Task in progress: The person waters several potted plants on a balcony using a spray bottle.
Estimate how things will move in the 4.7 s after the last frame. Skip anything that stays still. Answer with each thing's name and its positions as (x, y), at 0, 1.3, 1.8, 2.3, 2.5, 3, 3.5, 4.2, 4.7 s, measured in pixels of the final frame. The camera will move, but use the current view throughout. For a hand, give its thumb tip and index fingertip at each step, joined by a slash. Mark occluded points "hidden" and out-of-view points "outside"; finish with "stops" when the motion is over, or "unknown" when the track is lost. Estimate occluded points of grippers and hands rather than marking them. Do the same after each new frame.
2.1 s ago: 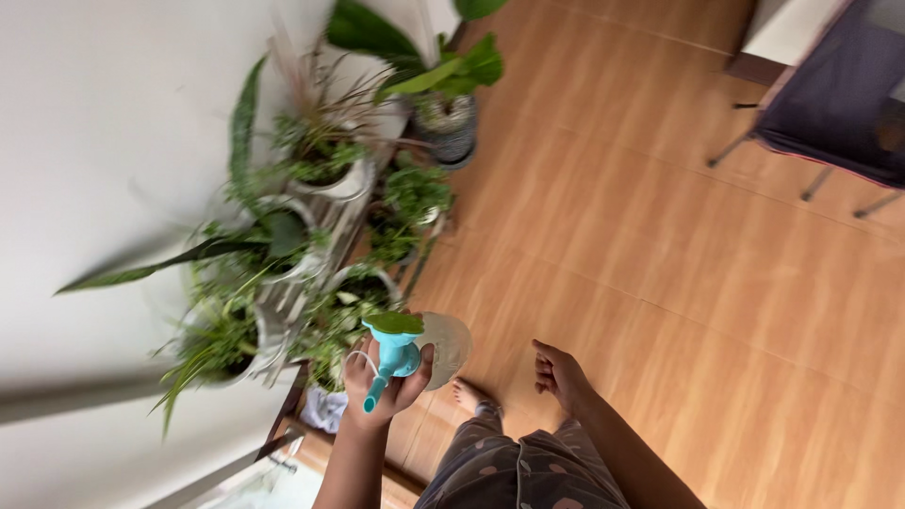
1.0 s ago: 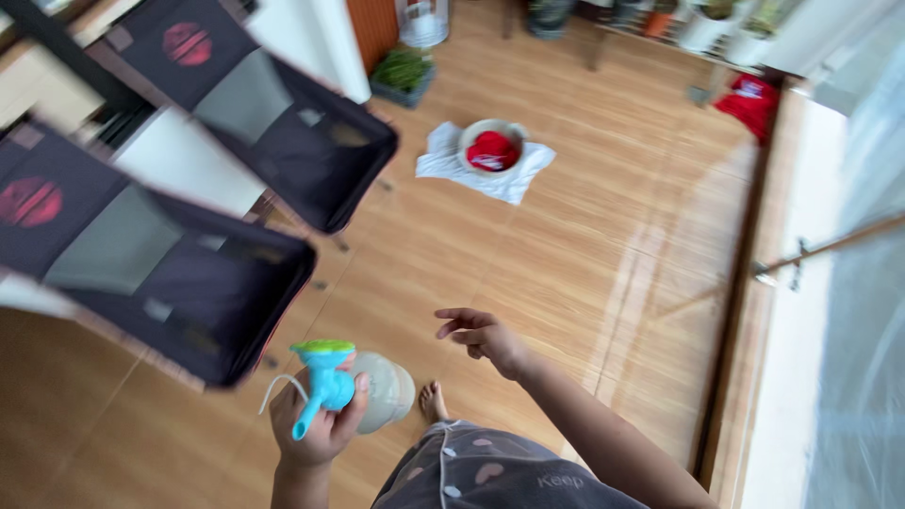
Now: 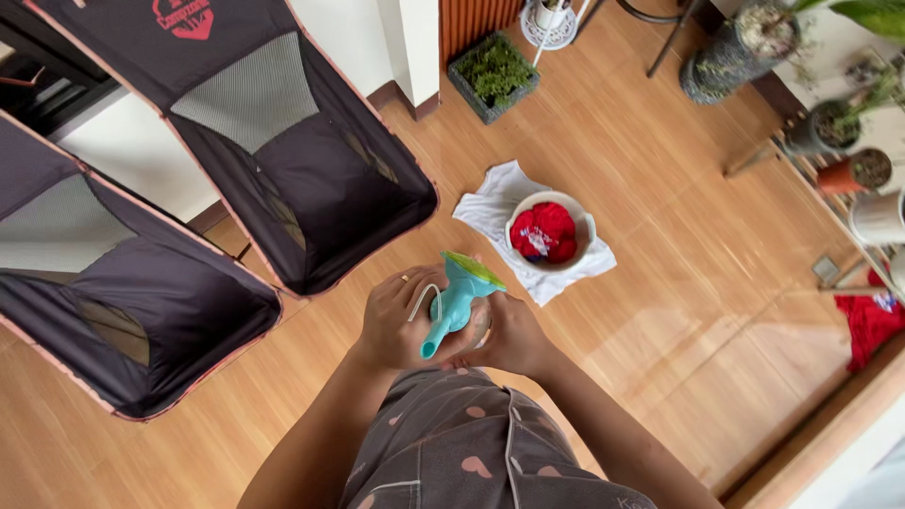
clear plastic bottle with turquoise sprinkler nozzle: (464, 320) outside outside outside outside outside stops
left hand: (477, 309)/(449, 283) outside outside outside outside outside outside outside outside
right hand: (450, 367)/(471, 289) outside outside outside outside outside outside outside outside

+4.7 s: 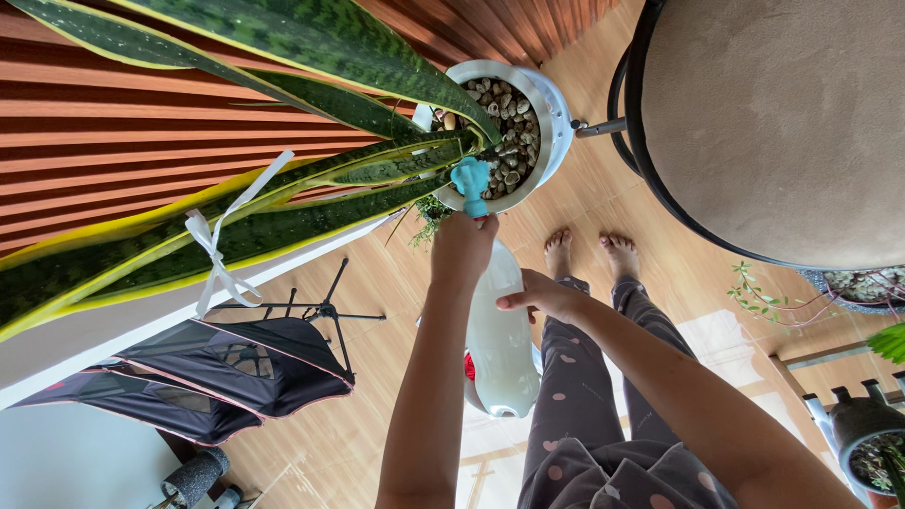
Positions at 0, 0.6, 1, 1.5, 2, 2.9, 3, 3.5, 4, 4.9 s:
clear plastic bottle with turquoise sprinkler nozzle: (495, 297) (488, 273) (470, 268) (470, 267) (473, 266) (475, 281) (477, 283) (503, 305) (520, 271) (520, 262)
left hand: (493, 215)/(479, 236) (474, 193)/(454, 211) (447, 169)/(433, 207) (450, 163)/(437, 197) (454, 157)/(438, 192) (453, 174)/(437, 207) (454, 180)/(436, 216) (489, 217)/(473, 241) (511, 209)/(486, 210) (515, 211)/(489, 215)
right hand: (498, 304)/(495, 296) (500, 303)/(482, 262) (480, 288)/(471, 267) (478, 275)/(476, 270) (478, 263)/(475, 262) (479, 280)/(474, 276) (482, 291)/(475, 279) (512, 335)/(491, 284) (529, 319)/(525, 246) (535, 304)/(521, 243)

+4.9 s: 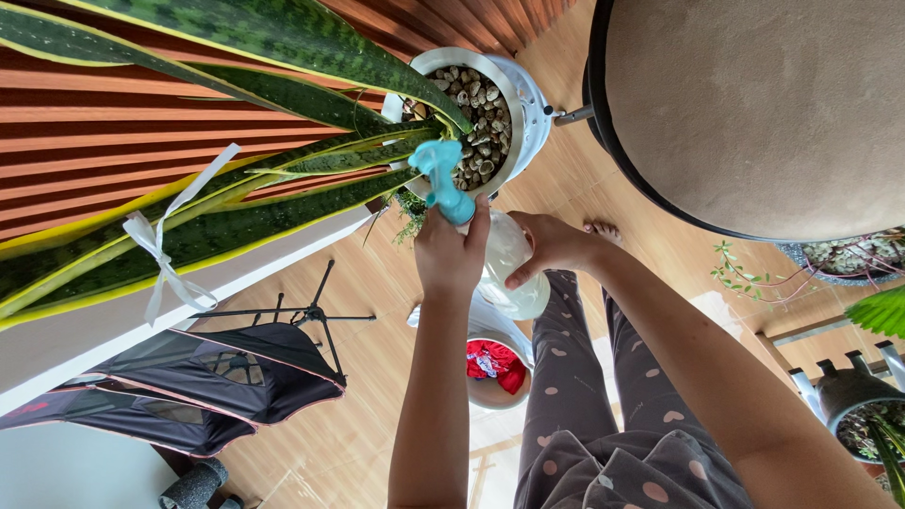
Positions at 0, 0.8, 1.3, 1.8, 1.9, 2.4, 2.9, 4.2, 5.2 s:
clear plastic bottle with turquoise sprinkler nozzle: (495, 252) (502, 252) (505, 249) (506, 241) (506, 235) (495, 253) (455, 281) (427, 270) (431, 290)
left hand: (485, 199)/(460, 205) (498, 162)/(481, 191) (503, 155)/(484, 186) (497, 161)/(478, 182) (494, 167)/(476, 182) (476, 225)/(454, 228) (431, 270)/(418, 266) (416, 230)/(413, 244) (421, 245)/(419, 254)
right hand: (513, 293)/(497, 233) (505, 251)/(512, 258) (514, 243)/(531, 256) (507, 258)/(511, 244) (511, 264)/(510, 237) (518, 283)/(499, 222) (481, 306)/(461, 248) (418, 267)/(438, 275) (421, 278)/(438, 293)

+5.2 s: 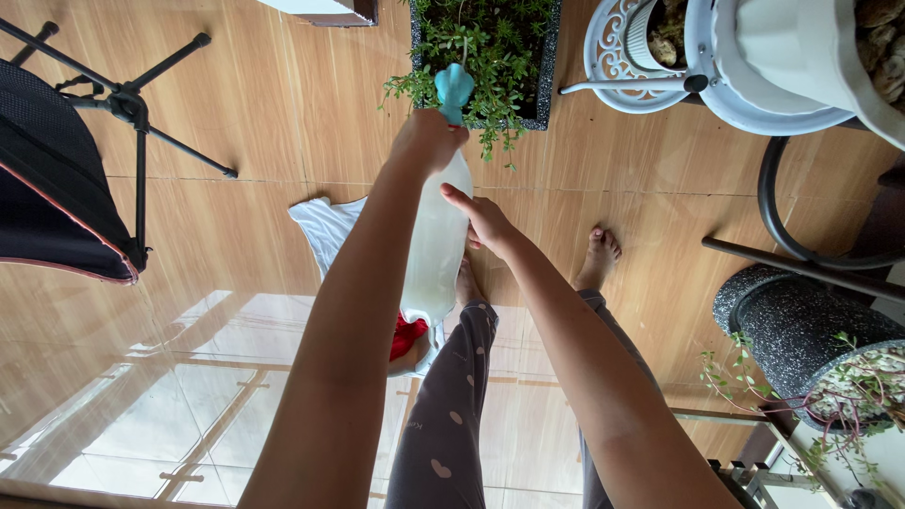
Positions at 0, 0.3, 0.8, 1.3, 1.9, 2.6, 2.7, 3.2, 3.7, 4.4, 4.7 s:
clear plastic bottle with turquoise sprinkler nozzle: (438, 212) (479, 211) (510, 148) (445, 158) (449, 183) (459, 156) (461, 151) (462, 146) (480, 129) (534, 138) (550, 159)
left hand: (466, 132)/(445, 143) (514, 135)/(493, 139) (545, 59)/(522, 68) (460, 51)/(438, 63) (463, 101)/(440, 112) (480, 70)/(448, 75) (480, 75)/(446, 75) (477, 76)/(444, 74) (485, 80)/(454, 40) (539, 91)/(507, 47) (551, 108)/(524, 72)
right hand: (445, 187)/(446, 224) (490, 185)/(488, 222) (520, 115)/(507, 161) (445, 122)/(457, 173) (440, 181)/(458, 189) (447, 173)/(479, 146) (450, 182)/(483, 140) (488, 219)/(529, 179) (530, 225)/(522, 207) (535, 241)/(544, 217) (529, 266)/(563, 217)

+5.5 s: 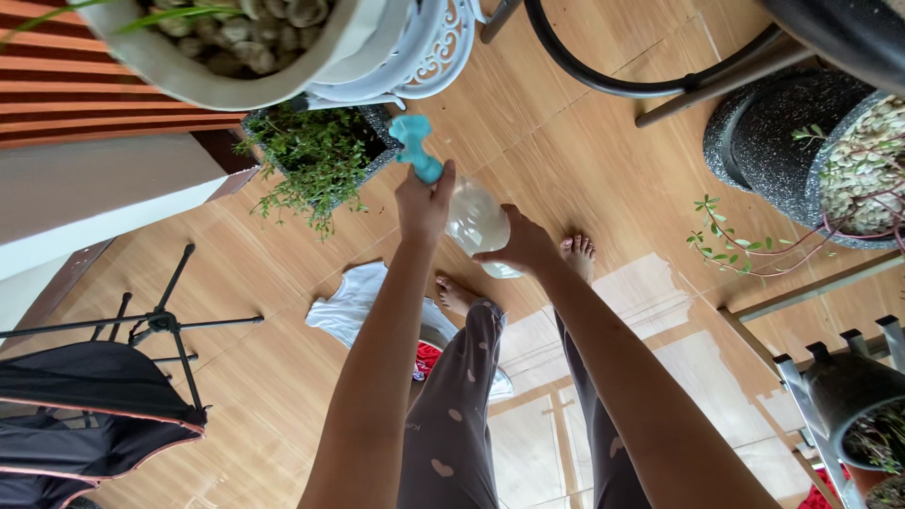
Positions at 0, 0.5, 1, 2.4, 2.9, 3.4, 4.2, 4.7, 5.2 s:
clear plastic bottle with turquoise sprinkler nozzle: (468, 212) (454, 144) (440, 128) (421, 135) (424, 118) (419, 120) (425, 113) stops
left hand: (450, 164)/(436, 177) (426, 68)/(412, 77) (411, 43)/(397, 38) (375, 38)/(369, 29) (372, 33)/(368, 24) (366, 43)/(365, 33) (393, 50)/(385, 53) (381, 52)/(373, 43) (383, 50)/(374, 39)
right hand: (476, 262)/(504, 205) (463, 192)/(485, 156) (446, 167)/(477, 146) (419, 157)/(456, 164) (425, 138)/(460, 142) (429, 163)/(456, 120) (474, 201)/(496, 188) (465, 197)/(473, 191) (476, 201)/(482, 195)

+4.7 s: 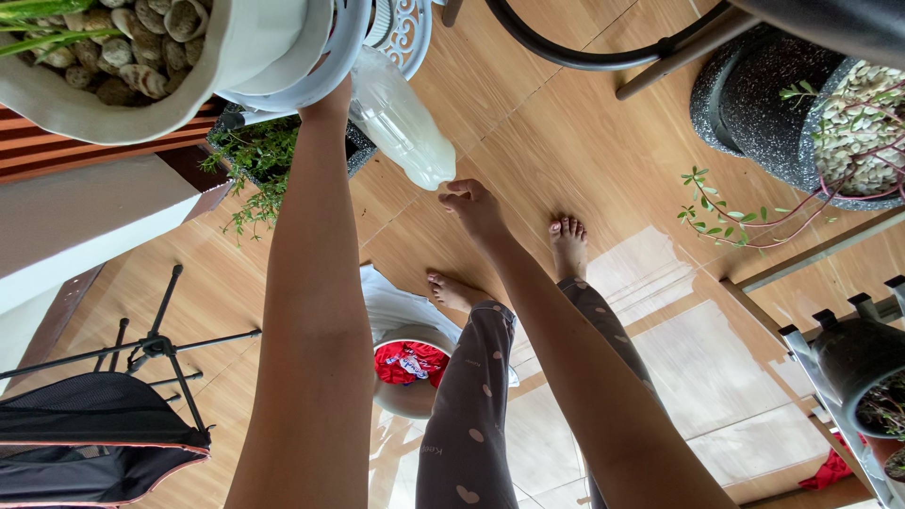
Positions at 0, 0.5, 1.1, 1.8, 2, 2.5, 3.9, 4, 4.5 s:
clear plastic bottle with turquoise sprinkler nozzle: (385, 110) (388, 109) (486, 174) outside outside outside outside outside outside
left hand: (338, 49)/(328, 41) (339, 48)/(328, 37) (493, 159)/(469, 145) unknown
right hand: (441, 197)/(451, 189) (454, 199)/(460, 192) (517, 253)/(537, 231) outside outside outside outside outside outside

